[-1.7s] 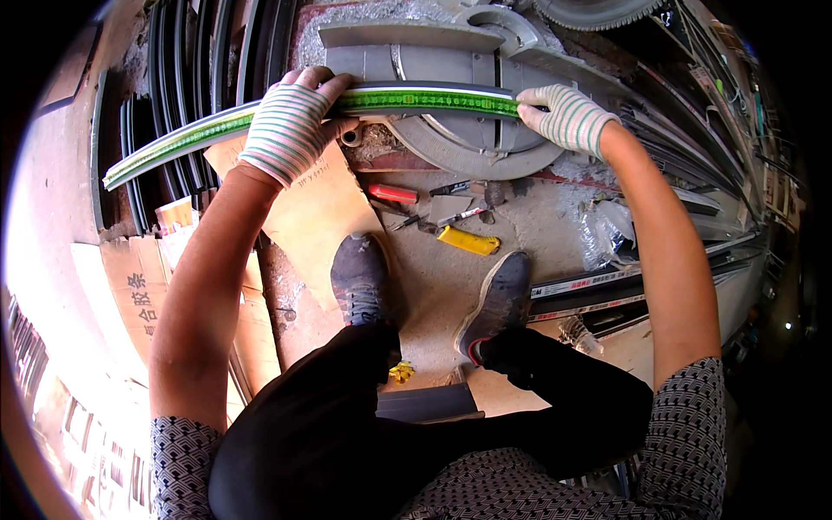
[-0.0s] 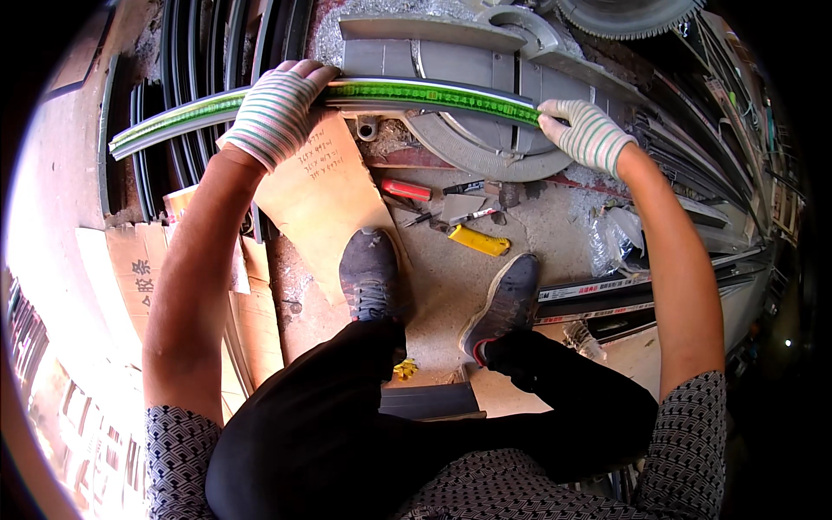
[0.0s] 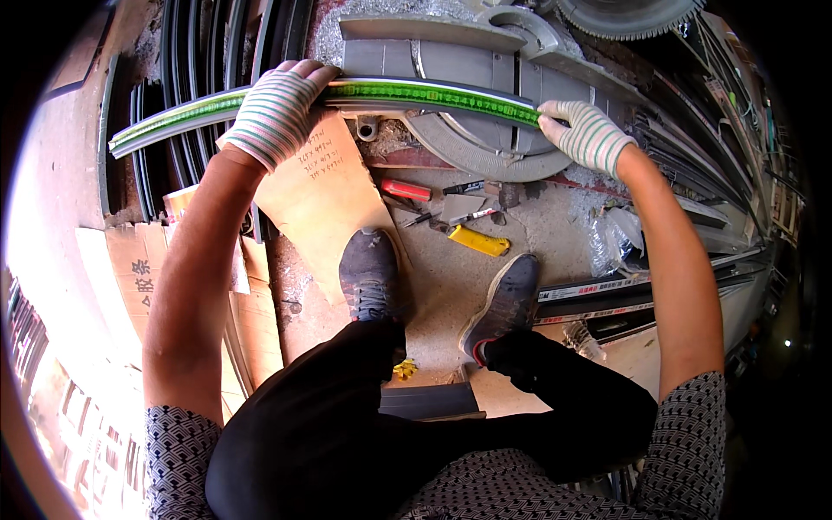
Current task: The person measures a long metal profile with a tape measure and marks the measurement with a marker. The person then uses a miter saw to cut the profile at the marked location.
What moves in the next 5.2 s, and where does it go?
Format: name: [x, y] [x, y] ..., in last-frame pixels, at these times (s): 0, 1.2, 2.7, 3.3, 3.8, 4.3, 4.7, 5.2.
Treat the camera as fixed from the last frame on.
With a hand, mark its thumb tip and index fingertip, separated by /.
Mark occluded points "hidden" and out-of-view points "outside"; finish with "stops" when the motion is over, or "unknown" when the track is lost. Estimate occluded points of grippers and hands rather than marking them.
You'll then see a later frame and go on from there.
long metal profile with printed white film: [341, 82] [317, 82] [309, 83] [314, 82] [317, 82] [316, 81] [316, 82] [333, 81]
left hand: [326, 104]/[335, 68] [397, 169]/[415, 133] [408, 150]/[416, 86] [414, 143]/[420, 84] [409, 144]/[425, 83] [411, 138]/[420, 81] stops

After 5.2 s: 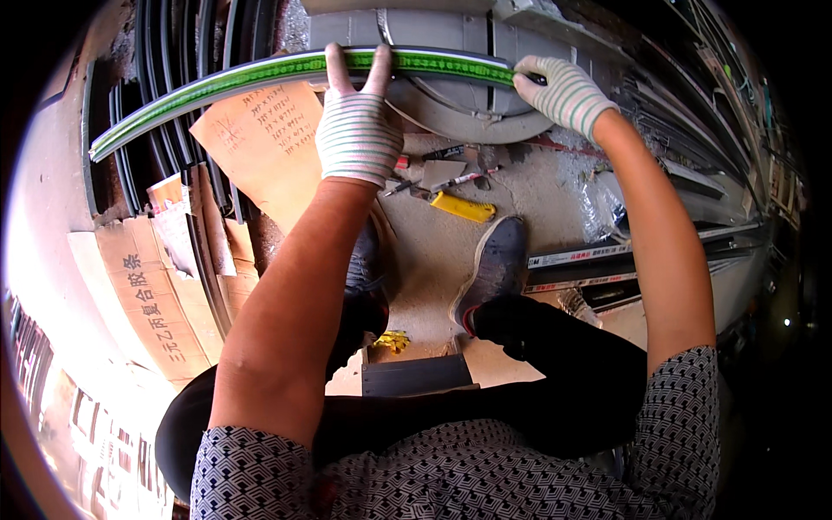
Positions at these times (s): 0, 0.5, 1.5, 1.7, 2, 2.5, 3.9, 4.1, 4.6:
long metal profile with printed white film: [299, 56] [304, 56] [258, 68] [255, 65] [246, 68] [280, 60] stops
black tape measure with green blade: [530, 81] [546, 112] stops
white marker pen: [467, 178] [467, 178] [489, 180] [498, 193] [506, 205] [483, 136] [454, 27] [431, 15] [410, 16]
left hand: [379, 107]/[387, 47] [377, 106]/[388, 48] [386, 124]/[395, 51] [394, 127]/[398, 52] [393, 127]/[396, 53] [389, 112]/[390, 50] stops
right hand: [517, 79]/[519, 72] [587, 116]/[594, 110] [490, 169]/[493, 182] [501, 176]/[501, 192] [509, 186]/[507, 204] [498, 130]/[495, 133] [443, 35]/[445, 34] [410, 25]/[413, 23] [391, 33]/[393, 27]

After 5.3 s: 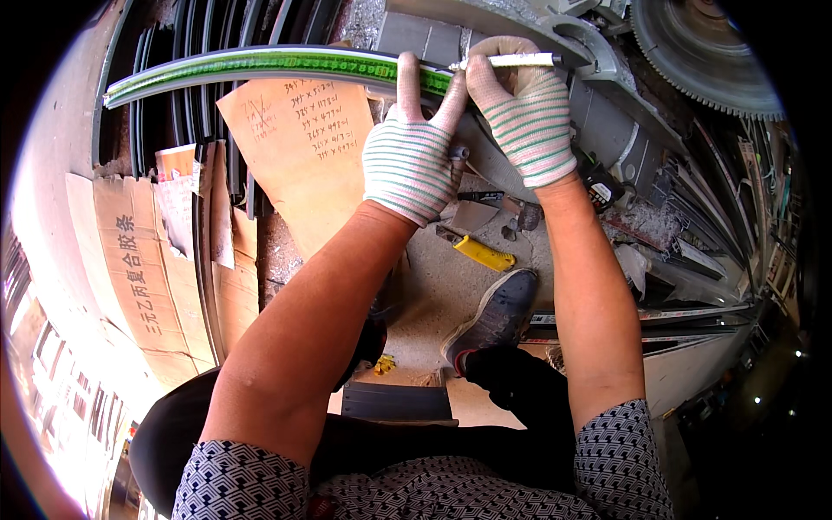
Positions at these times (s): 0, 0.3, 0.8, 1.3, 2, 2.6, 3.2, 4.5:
white marker pen: [507, 61] [504, 61] [503, 62] [502, 61] [531, 75] [524, 159] [554, 187] [544, 257]
right hand: [469, 65]/[472, 56] [467, 66]/[470, 57] [465, 68]/[468, 58] [465, 68]/[466, 58] [497, 71]/[499, 65] [496, 152]/[498, 147] [556, 173]/[539, 177] [572, 162]/[573, 151]

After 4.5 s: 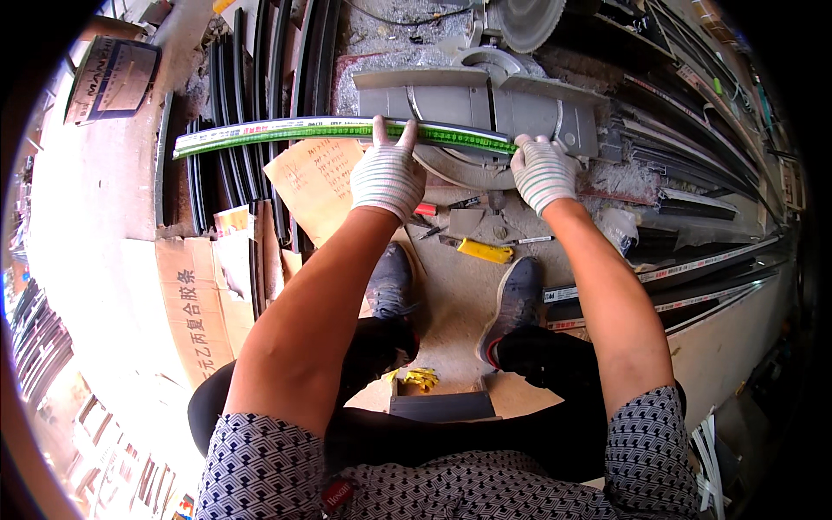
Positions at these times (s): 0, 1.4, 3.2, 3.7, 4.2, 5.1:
long metal profile with printed white film: [341, 123] [333, 132] [410, 95] [413, 105] outside [432, 121]
black tape measure with green blade: [530, 152] [487, 257] [490, 263] stops
left hand: [410, 166]/[412, 121] [304, 144]/[306, 126] outside outside outside [355, 135]/[351, 112]
right hand: [522, 151]/[522, 144] [473, 265]/[486, 243] unknown

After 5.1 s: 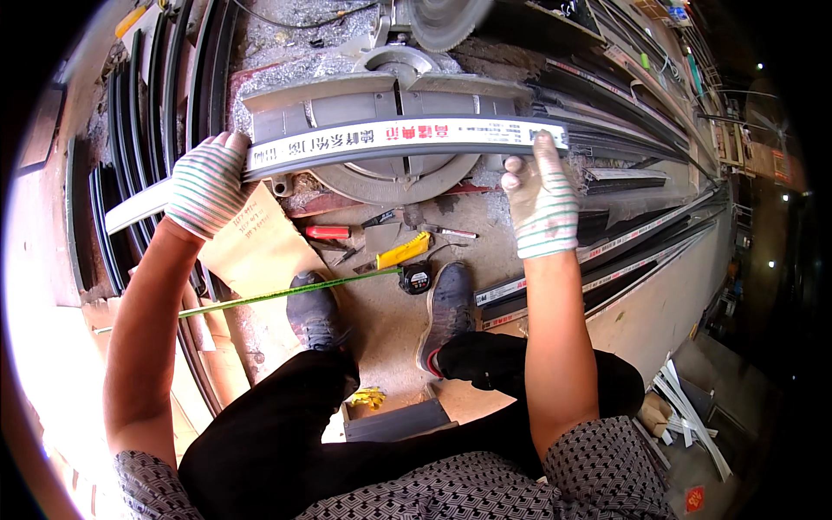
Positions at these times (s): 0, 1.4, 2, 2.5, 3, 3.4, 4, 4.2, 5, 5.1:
long metal profile with printed white film: [331, 144] [304, 120] [311, 116] stops
miter saw head with teal handle: [449, 13] [449, 13] [449, 13] [449, 13] [449, 13] [452, 18] [462, 36] [459, 59] [452, 69] [450, 71]
left hand: [251, 168]/[244, 143] [263, 138]/[249, 123] [282, 128]/[266, 118] stops
right hand: [542, 133]/[535, 136] [472, 112]/[469, 113] [485, 105]/[483, 105] [482, 105]/[481, 116] [593, 34]/[572, 41] unknown

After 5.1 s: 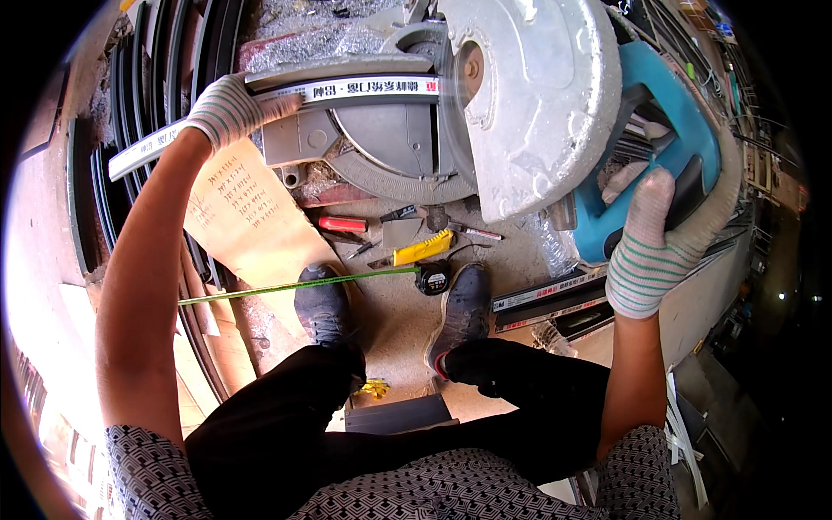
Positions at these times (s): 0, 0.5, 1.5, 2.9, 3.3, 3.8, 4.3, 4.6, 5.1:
miter saw head with teal handle: [553, 110] [543, 111] [542, 117] [541, 124] [539, 126] [537, 130] [537, 133] [550, 130] [547, 116]

